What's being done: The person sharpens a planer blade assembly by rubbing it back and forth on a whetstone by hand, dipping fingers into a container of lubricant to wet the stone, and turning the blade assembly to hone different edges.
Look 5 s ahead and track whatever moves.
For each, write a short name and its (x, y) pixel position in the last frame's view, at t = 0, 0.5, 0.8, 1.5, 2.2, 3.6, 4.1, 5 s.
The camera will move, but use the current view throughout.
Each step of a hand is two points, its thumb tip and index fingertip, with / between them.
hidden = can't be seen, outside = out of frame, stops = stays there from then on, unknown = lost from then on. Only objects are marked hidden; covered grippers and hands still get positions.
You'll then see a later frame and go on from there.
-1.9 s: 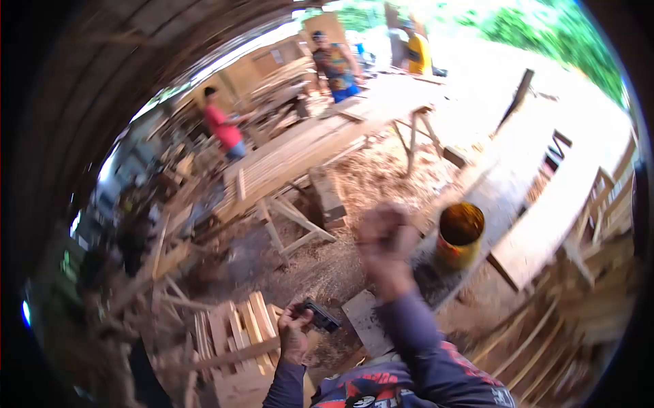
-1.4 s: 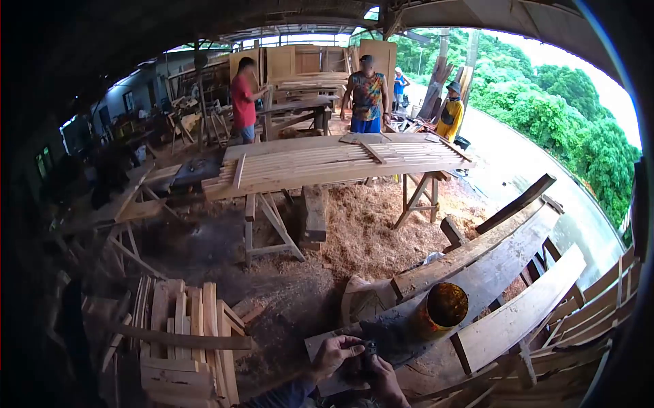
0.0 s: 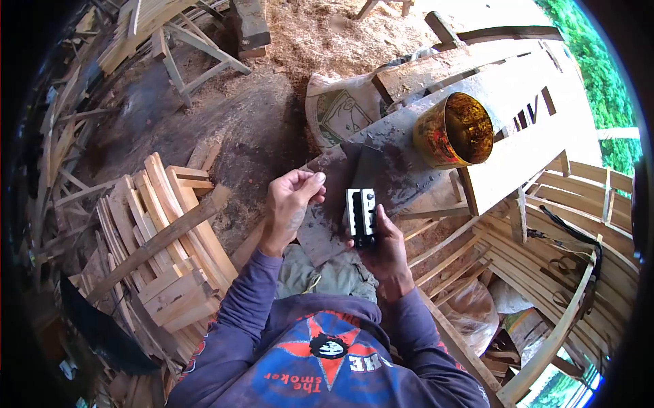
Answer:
black and silver planer blade assembly: (361, 216) (359, 202) (366, 199) (371, 185) (367, 167) (370, 164) (372, 163) (370, 189)
left hand: (322, 175)/(322, 181) (354, 209)/(368, 187) (354, 203)/(363, 194) (357, 179)/(367, 171) (357, 168)/(368, 162) (358, 165)/(367, 154) (367, 167)/(372, 160) (363, 190)/(370, 180)
right hand: (379, 208)/(362, 204) (365, 215)/(364, 196) (366, 214)/(356, 201) (367, 199)/(371, 175) (371, 185)/(372, 158) (369, 180)/(370, 160) (377, 185)/(376, 154) (379, 200)/(373, 180)

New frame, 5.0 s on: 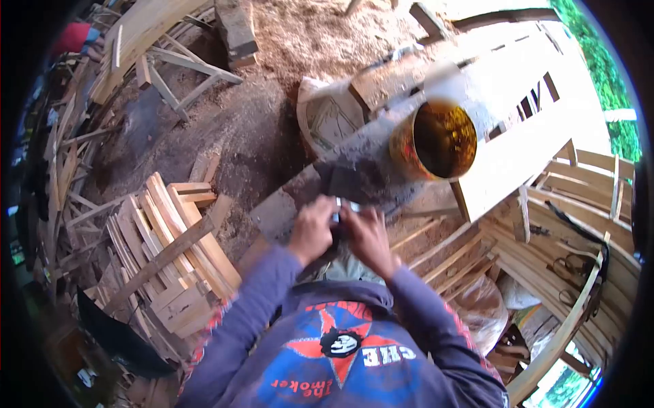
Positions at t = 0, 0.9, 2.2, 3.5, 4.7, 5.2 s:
black and silver planer blade assembly: (340, 211) (338, 187) (337, 202) (333, 207) (333, 198) (339, 206)
left hand: (333, 212)/(339, 202) (330, 205)/(334, 195) (332, 222)/(329, 198) (319, 219)/(330, 200) (319, 210)/(331, 194) (324, 210)/(336, 198)
right hand: (351, 221)/(342, 202) (345, 203)/(336, 181) (352, 216)/(339, 195) (342, 221)/(336, 200) (339, 215)/(337, 197) (345, 223)/(346, 203)

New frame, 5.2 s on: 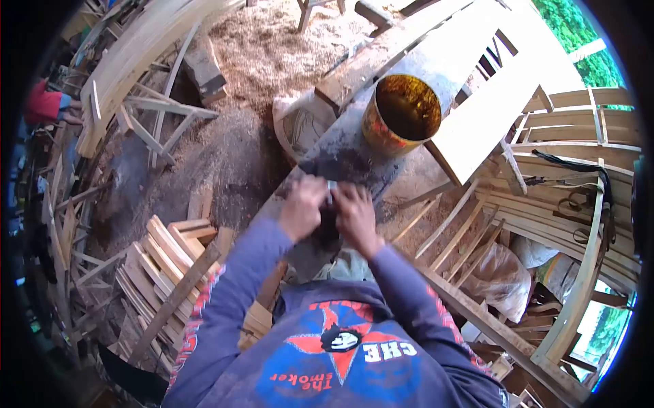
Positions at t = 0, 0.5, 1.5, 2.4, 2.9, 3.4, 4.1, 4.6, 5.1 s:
black and silver planer blade assembly: (329, 195) (339, 192) (357, 206) (384, 224) (400, 220) (406, 206) (399, 190) (396, 188) (392, 194)
left hand: (316, 203)/(325, 189) (328, 202)/(335, 191) (313, 191)/(317, 184) (373, 213)/(369, 227) (392, 205)/(385, 223) (388, 188)/(387, 205) (375, 171)/(375, 185) (374, 165)/(374, 181) (366, 161)/(366, 169)
right hand: (339, 210)/(334, 190) (346, 207)/(344, 189) (379, 203)/(356, 206) (396, 217)/(378, 223) (406, 216)/(393, 222) (416, 200)/(400, 208) (410, 184)/(393, 195) stops

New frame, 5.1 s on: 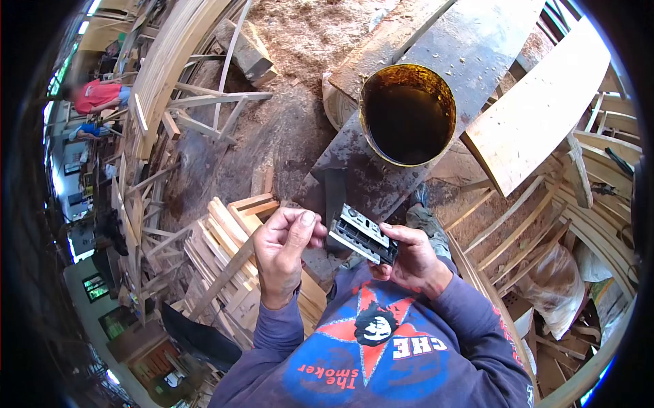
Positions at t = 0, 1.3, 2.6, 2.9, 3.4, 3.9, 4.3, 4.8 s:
black and silver planer blade assembly: (363, 236) (360, 256) (356, 277) (343, 288) (294, 292) (268, 277) (278, 273) (288, 279)
left hand: (306, 217)/(314, 220) (335, 251)/(331, 238) (329, 270)/(327, 258) (319, 278)/(317, 271) (281, 299)/(273, 271) (254, 291)/(253, 260) (268, 289)/(265, 262) (286, 291)/(282, 271)
right hand: (387, 222)/(365, 233) (374, 242)/(346, 267) (387, 266)/(340, 257) (363, 273)/(329, 265) (304, 268)/(292, 270) (266, 283)/(269, 257) (275, 284)/(279, 255) (283, 282)/(283, 257)

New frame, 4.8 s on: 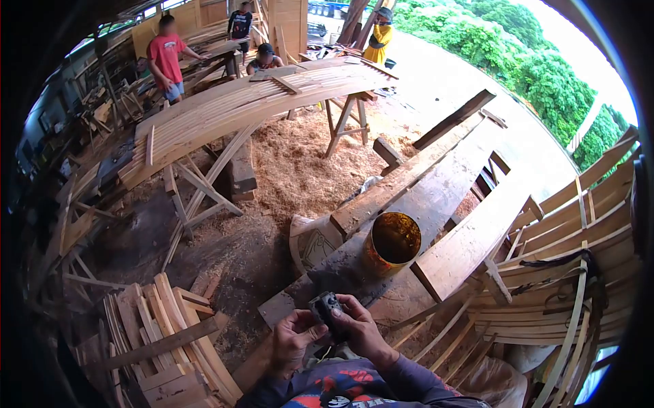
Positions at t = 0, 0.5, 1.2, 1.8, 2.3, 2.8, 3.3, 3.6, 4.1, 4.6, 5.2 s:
black and silver planer blade assembly: (329, 315) (322, 317) (333, 311) (351, 280) (364, 259) (322, 303) (326, 295) (322, 283) (324, 307) (320, 282) (321, 279)
left hand: (323, 327)/(317, 314) (313, 328)/(307, 309) (316, 325)/(305, 306) (258, 329)/(257, 324) (278, 312)/(278, 309) (316, 311)/(321, 293) (319, 297)/(327, 289) (316, 285)/(323, 279) (321, 305)/(324, 299) (318, 285)/(319, 280) (318, 288)/(322, 283)
right hand: (335, 310)/(329, 298) (329, 306)/(318, 301) (341, 298)/(328, 295) (385, 249)/(385, 247) (363, 257)/(363, 251) (326, 315)/(326, 303) (323, 311)/(324, 298) (321, 296)/(323, 282) (327, 313)/(328, 295) (325, 296)/(326, 278) (329, 299)/(327, 280)

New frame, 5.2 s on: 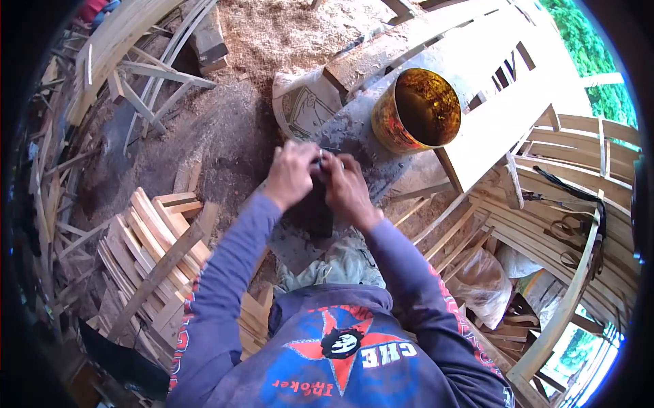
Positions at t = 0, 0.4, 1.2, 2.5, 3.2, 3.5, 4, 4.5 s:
black and silver planer blade assembly: (318, 162) (323, 181) (324, 194) (324, 179) (321, 154) (323, 160) (328, 209) (318, 162)
left hand: (315, 176)/(320, 168) (317, 186)/(323, 177) (316, 201)/(324, 192) (320, 186)/(328, 177) (315, 155)/(324, 149) (317, 164)/(325, 156) (321, 207)/(328, 197) (314, 165)/(319, 154)
right hand: (330, 189)/(327, 164) (332, 201)/(331, 177) (331, 207)/(330, 183) (328, 201)/(330, 177) (326, 174)/(329, 150) (326, 178)/(327, 158) (330, 222)/(332, 203) (325, 178)/(325, 156)

